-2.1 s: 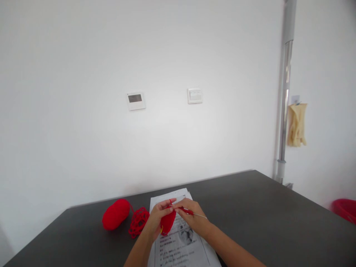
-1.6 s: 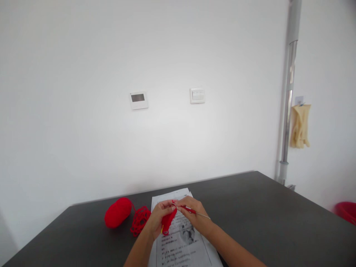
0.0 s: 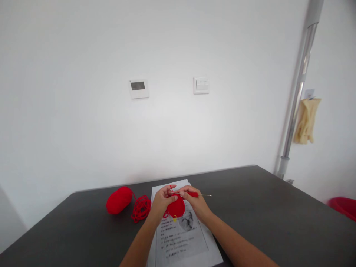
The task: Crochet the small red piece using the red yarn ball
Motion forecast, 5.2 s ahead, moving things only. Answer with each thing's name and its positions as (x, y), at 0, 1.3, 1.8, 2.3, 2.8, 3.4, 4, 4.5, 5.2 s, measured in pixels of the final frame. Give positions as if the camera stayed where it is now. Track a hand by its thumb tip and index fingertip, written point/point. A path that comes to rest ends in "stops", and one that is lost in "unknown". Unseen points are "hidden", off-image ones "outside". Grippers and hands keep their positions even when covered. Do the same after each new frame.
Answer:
small red crochet piece with yellow stitch marker: (176, 207) (179, 207) (176, 203) (175, 202) (172, 201) (174, 203) (175, 206) stops
left hand: (179, 197)/(176, 186) (178, 197)/(178, 184) (176, 195)/(176, 183) (174, 194)/(174, 186) (171, 194)/(172, 185) (174, 194)/(174, 185) (176, 190)/(177, 190) (176, 188)/(174, 193) (173, 187)/(173, 191)

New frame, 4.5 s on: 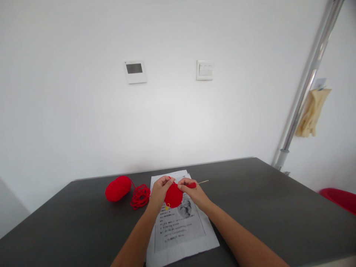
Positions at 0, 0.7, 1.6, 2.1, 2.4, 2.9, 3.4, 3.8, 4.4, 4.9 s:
red-handled crochet hook: (191, 185) (191, 185) (191, 186) (192, 185) (196, 183) (202, 181) stops
left hand: (175, 178)/(174, 183) (173, 177)/(172, 181) (174, 178)/(171, 175) (174, 178)/(173, 173) stops
right hand: (178, 186)/(178, 189) (178, 186)/(178, 190) (178, 187)/(178, 190) (178, 186)/(179, 189) (182, 179)/(182, 184) (188, 174)/(185, 181) stops

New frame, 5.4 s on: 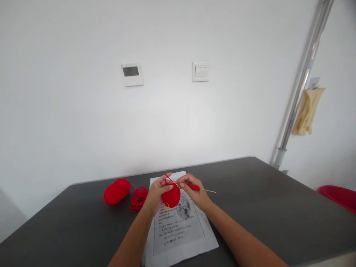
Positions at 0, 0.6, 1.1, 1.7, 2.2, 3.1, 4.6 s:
red-handled crochet hook: (195, 188) (195, 189) (193, 193) (191, 193) (192, 190) (193, 183) (186, 197)
left hand: (174, 186)/(172, 173) (172, 184)/(168, 171) stops
right hand: (180, 183)/(179, 184) (181, 185)/(177, 185) (180, 189)/(175, 187) (179, 189)/(173, 187) (179, 186)/(174, 183) (181, 183)/(177, 185) (177, 192)/(173, 194)

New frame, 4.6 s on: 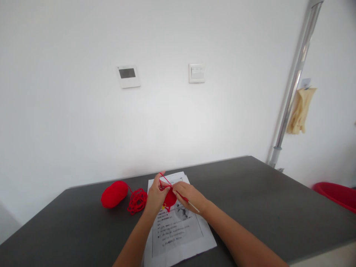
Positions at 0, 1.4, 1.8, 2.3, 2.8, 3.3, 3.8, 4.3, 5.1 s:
red-handled crochet hook: (184, 198) (188, 199) (181, 203) (179, 203) (182, 197) (188, 189) (193, 180) (191, 181) (187, 192)
right hand: (175, 193)/(171, 195) (176, 194)/(172, 193) (173, 193)/(169, 193) (171, 196)/(169, 197) (172, 193)/(170, 195) (176, 190)/(175, 193) (181, 179)/(180, 184) (179, 180)/(178, 184) (174, 191)/(169, 192)

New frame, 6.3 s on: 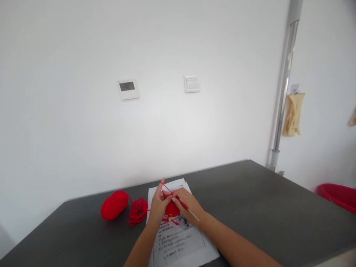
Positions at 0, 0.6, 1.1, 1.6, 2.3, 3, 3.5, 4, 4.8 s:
small red crochet piece with yellow stitch marker: (172, 209) (170, 211) (163, 213) (163, 213) (158, 214) (155, 216) (154, 221) (154, 222) (156, 225)
red-handled crochet hook: (184, 205) (183, 215) (185, 202) (186, 200) (186, 200) (187, 199) (186, 196) stops
left hand: (175, 194)/(163, 178) (171, 199)/(172, 185) (168, 205)/(170, 184) (170, 200)/(167, 180) (165, 202)/(166, 184) (163, 208)/(170, 191) (162, 214)/(170, 198) unknown
right hand: (174, 199)/(171, 201) (172, 206)/(169, 205) (172, 200)/(169, 202) (172, 200)/(169, 199) (172, 202)/(169, 202) (173, 205)/(170, 205) (173, 204)/(171, 206) (174, 207)/(173, 209) (176, 208)/(175, 209)

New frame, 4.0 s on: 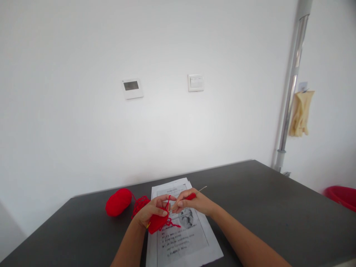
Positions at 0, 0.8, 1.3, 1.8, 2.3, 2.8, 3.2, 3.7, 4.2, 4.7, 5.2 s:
small red crochet piece with yellow stitch marker: (158, 220) (159, 222) (159, 222) (159, 222) (162, 223) (159, 219) (160, 221) (160, 222) (157, 217) (160, 218) (162, 212)
right hand: (178, 205)/(177, 207) (180, 207)/(178, 208) (180, 204)/(180, 206) (180, 202)/(179, 205) (182, 199)/(181, 204) (179, 195)/(178, 200) (181, 203)/(180, 205) (181, 199)/(180, 205) (179, 204)/(177, 205) (180, 192)/(180, 199) (178, 192)/(176, 198)

